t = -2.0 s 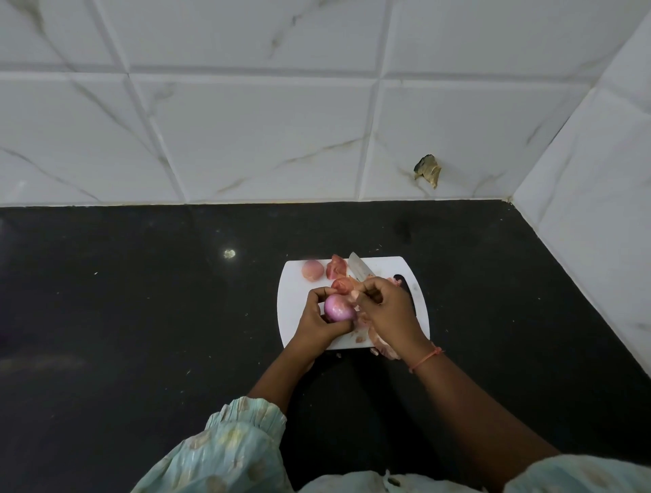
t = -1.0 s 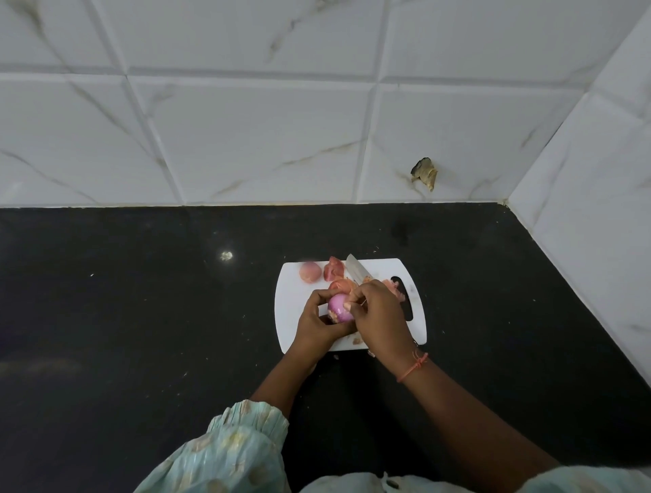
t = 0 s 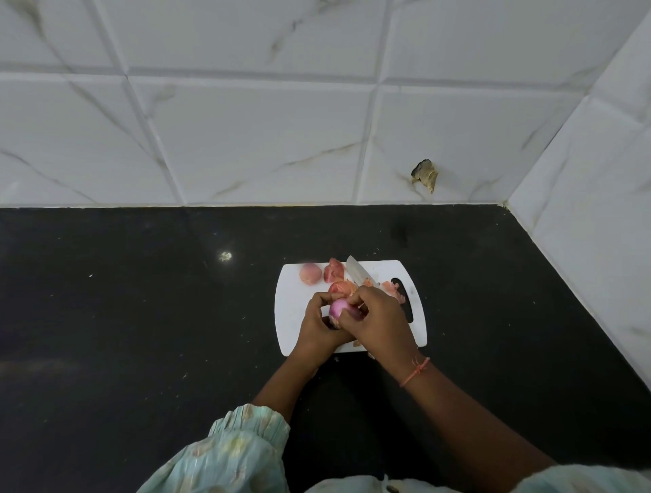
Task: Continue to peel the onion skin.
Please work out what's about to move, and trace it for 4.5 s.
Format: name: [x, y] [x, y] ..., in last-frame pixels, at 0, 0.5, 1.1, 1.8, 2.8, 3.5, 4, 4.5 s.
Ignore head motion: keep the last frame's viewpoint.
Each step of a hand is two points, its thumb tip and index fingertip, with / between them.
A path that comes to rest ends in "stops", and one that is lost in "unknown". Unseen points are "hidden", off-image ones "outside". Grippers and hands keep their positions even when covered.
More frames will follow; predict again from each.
right hand: [340, 310]/[347, 301] [344, 307]/[348, 302] [345, 313]/[351, 307] [345, 312]/[348, 299] [345, 313]/[349, 302] [366, 304]/[367, 308] [352, 304]/[352, 307] [383, 300]/[371, 299]

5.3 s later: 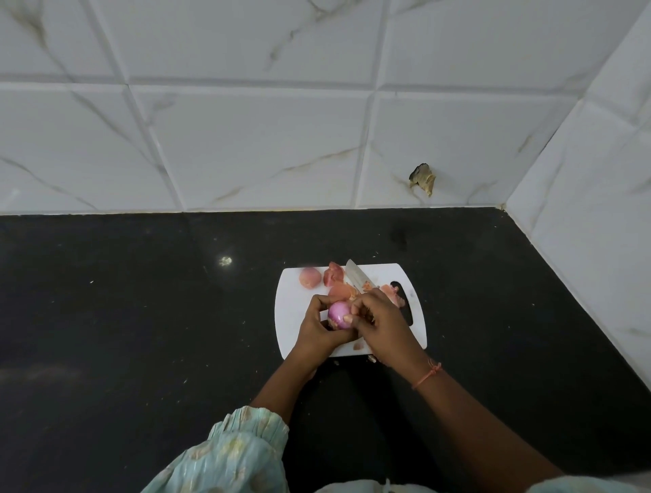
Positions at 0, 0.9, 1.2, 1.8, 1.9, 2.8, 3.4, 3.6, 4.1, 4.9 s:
purple onion: [341, 314] [333, 309] [332, 313] [323, 316] [322, 316] [327, 317] stops
left hand: [361, 329]/[342, 300] [335, 311]/[338, 296] [326, 306]/[338, 305] [306, 299]/[334, 312] [307, 300]/[333, 312] [314, 301]/[338, 319] [318, 296]/[337, 310] [318, 300]/[339, 306] [320, 304]/[339, 302] [317, 303]/[335, 300]
right hand: [348, 316]/[353, 317] [356, 307]/[351, 287] [347, 316]/[344, 311] [327, 328]/[331, 293] [329, 326]/[332, 298] [344, 313]/[346, 314] [341, 315]/[339, 303] [333, 322]/[340, 304] [335, 332]/[339, 313] [337, 330]/[340, 310]

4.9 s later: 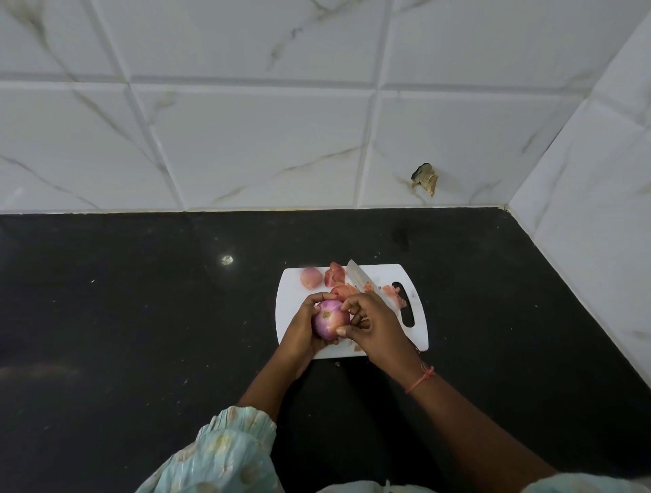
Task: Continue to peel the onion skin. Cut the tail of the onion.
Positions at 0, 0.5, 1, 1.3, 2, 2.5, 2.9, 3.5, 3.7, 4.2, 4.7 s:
purple onion: [331, 319] [334, 318] [334, 316] [335, 317] [335, 314] [326, 313] [331, 306] [321, 306] stops
black-handled kitchen knife: [367, 285] [367, 285] [367, 285] [367, 285] [367, 285] [367, 285] [367, 285] [391, 288] [342, 301] [326, 308] [338, 301]
left hand: [318, 304]/[336, 301] [320, 303]/[335, 299] [325, 305]/[335, 297] [325, 306]/[335, 297] [328, 308]/[336, 298] [312, 300]/[328, 297] [319, 292]/[342, 317] [308, 288]/[333, 306] [304, 286]/[336, 308] [302, 293]/[334, 313] [304, 292]/[335, 309]
right hand: [338, 331]/[342, 311] [342, 325]/[342, 310] [349, 311]/[343, 307] [350, 311]/[344, 310] [344, 316]/[350, 319] [337, 317]/[337, 301] [365, 297]/[367, 299] [397, 314]/[397, 308] [362, 329]/[362, 330] [350, 335]/[349, 329] [366, 335]/[361, 325]

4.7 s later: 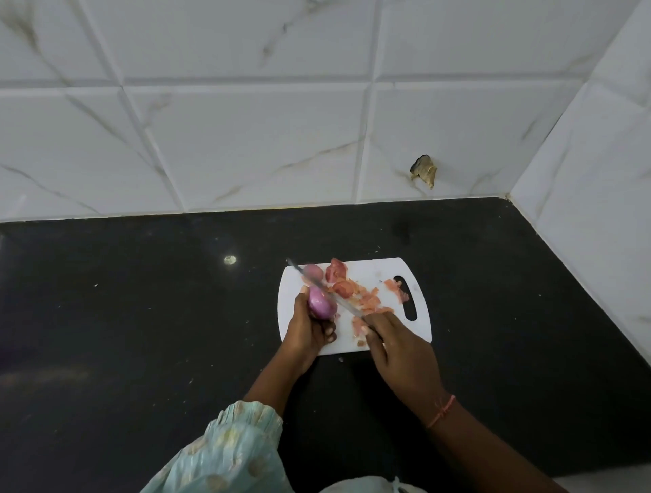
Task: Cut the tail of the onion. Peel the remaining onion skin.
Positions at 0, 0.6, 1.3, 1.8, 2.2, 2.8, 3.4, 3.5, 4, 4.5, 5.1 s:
black-handled kitchen knife: [336, 297] [348, 299] [326, 314] [327, 312] [340, 301] [331, 313] [342, 305] [333, 313] [391, 297] [383, 295] [383, 295]
right hand: [367, 329]/[363, 320] [377, 331]/[375, 322] [356, 341]/[354, 334] [359, 339]/[356, 331] [372, 334]/[368, 324] [368, 339]/[363, 330] [376, 337]/[370, 327] [371, 343]/[366, 332] [404, 322]/[409, 316] [318, 322]/[325, 294] [363, 295]/[358, 277]

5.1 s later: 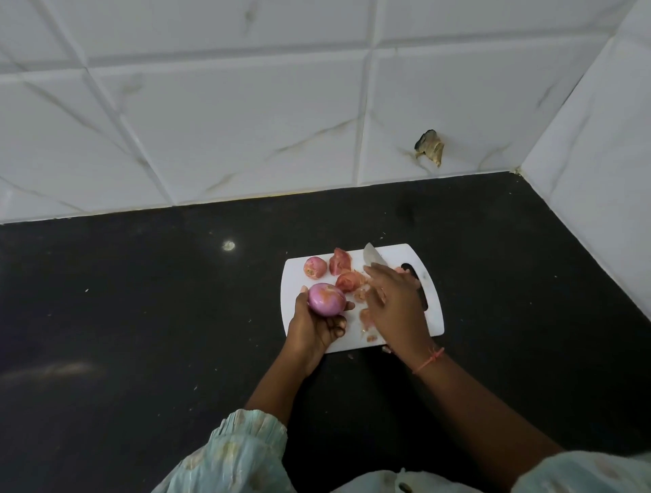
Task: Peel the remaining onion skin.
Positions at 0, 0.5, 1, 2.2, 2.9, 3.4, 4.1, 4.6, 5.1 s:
right hand: [372, 288]/[365, 269] [331, 307]/[339, 303] [331, 309]/[344, 308] [341, 296]/[345, 301] [331, 307]/[333, 288] [337, 305]/[341, 303] [333, 303]/[333, 299] [382, 292]/[370, 279] [333, 310]/[329, 303]

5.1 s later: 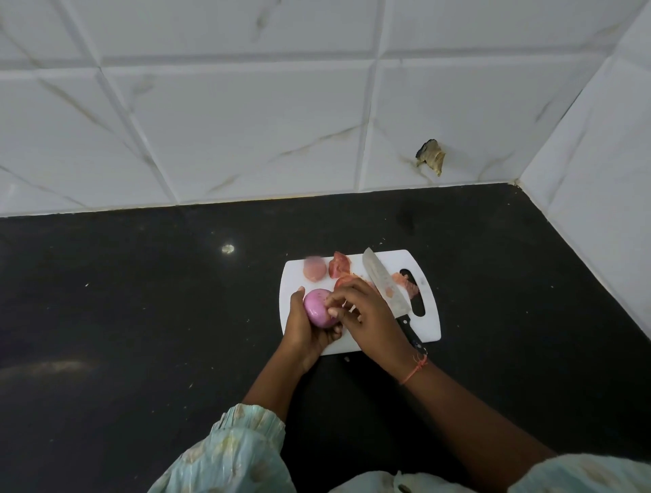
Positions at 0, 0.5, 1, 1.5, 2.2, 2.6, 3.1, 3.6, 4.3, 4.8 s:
purple onion: [320, 308] [327, 305] [333, 304] [330, 308] [335, 308] [333, 310] [328, 308] [329, 308] [330, 307] [335, 308]
left hand: [306, 287]/[338, 302] [311, 288]/[343, 299] [318, 282]/[350, 308] [314, 283]/[347, 319] [323, 287]/[349, 314] [318, 286]/[348, 324] [317, 284]/[347, 316] [313, 282]/[347, 306] [317, 283]/[344, 310] [321, 282]/[347, 314]
right hand: [331, 312]/[327, 304] [371, 295]/[368, 300] [331, 307]/[337, 297] [346, 298]/[343, 298] [333, 314]/[340, 303] [345, 303]/[341, 299] [331, 305]/[339, 308] [352, 297]/[346, 294] [335, 305]/[331, 293] [342, 299]/[339, 298]

